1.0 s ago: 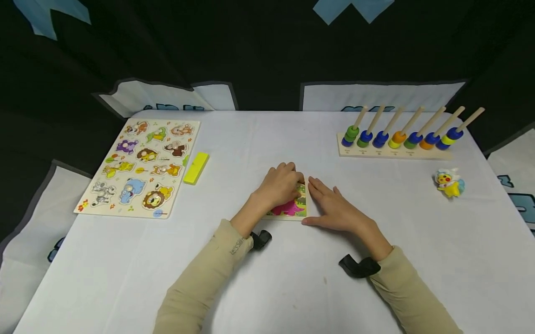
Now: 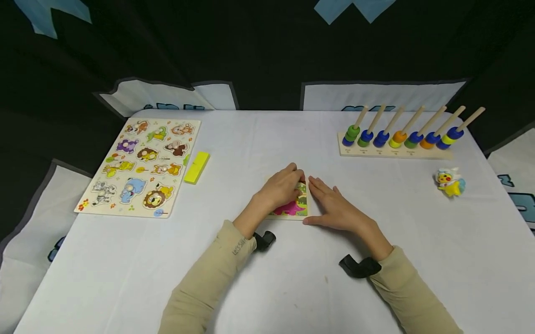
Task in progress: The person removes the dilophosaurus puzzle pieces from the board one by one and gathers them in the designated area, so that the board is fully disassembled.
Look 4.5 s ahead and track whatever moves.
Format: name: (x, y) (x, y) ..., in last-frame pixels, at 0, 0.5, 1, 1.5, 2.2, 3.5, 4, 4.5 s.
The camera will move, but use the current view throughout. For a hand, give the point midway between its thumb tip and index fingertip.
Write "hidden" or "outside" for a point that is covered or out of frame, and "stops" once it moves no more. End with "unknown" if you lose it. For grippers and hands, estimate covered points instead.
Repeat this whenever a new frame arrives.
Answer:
green and brown corner puzzle piece: (302, 187) (302, 186) (301, 184) (303, 185) (272, 163) (262, 187) stops
left hand: (297, 187) (295, 186) (296, 186) (301, 183) (271, 160) (258, 184) stops

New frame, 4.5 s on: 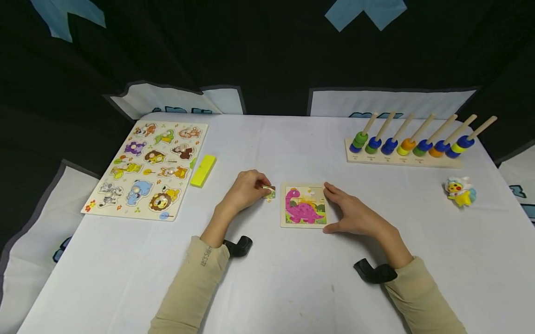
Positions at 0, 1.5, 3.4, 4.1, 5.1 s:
left hand: (265, 189) (298, 185) (306, 196) (306, 195) (301, 196)

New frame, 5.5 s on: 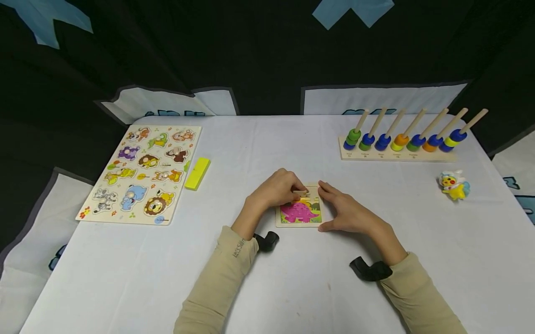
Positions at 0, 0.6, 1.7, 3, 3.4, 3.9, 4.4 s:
pale puzzle piece with pink tab: (300, 192) (301, 192) (290, 179) (243, 197) stops
left hand: (297, 194) (298, 192) (282, 180) (238, 194) stops

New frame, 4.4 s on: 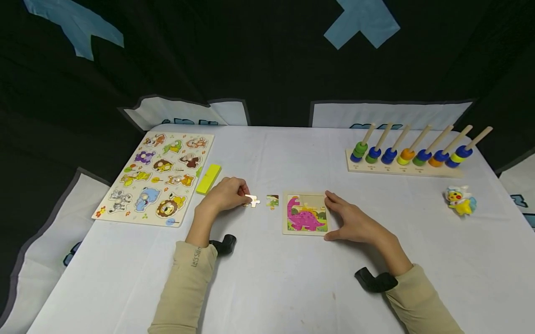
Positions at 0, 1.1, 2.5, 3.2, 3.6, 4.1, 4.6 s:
pink dinosaur head puzzle piece: (293, 201) (293, 201) (294, 201) (294, 200) (298, 201) (298, 199) (279, 182)
left hand: (243, 198) (263, 188) (289, 201) (289, 200) (294, 201) (296, 196) (274, 179)

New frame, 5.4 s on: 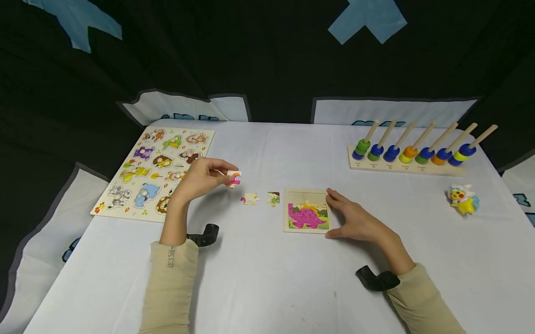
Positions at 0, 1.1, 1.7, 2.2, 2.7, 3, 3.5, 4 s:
pink dinosaur head puzzle piece: (234, 177) (229, 198) stops
left hand: (229, 175) (226, 195) (225, 196) (227, 194) (227, 193) (252, 189) (309, 197) (311, 209)

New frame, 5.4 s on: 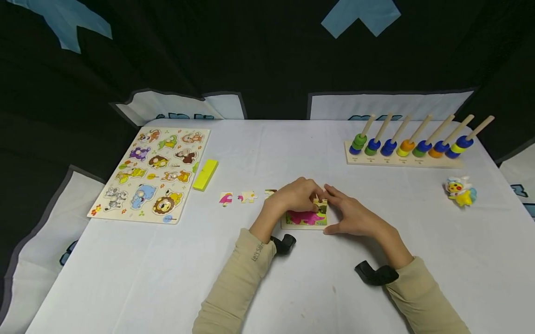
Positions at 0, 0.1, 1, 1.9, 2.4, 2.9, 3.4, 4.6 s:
green foliage edge puzzle piece: (320, 204) (320, 204) (318, 191) (268, 213) (275, 216) stops
left hand: (313, 207) (312, 207) (309, 192) (260, 214) stops

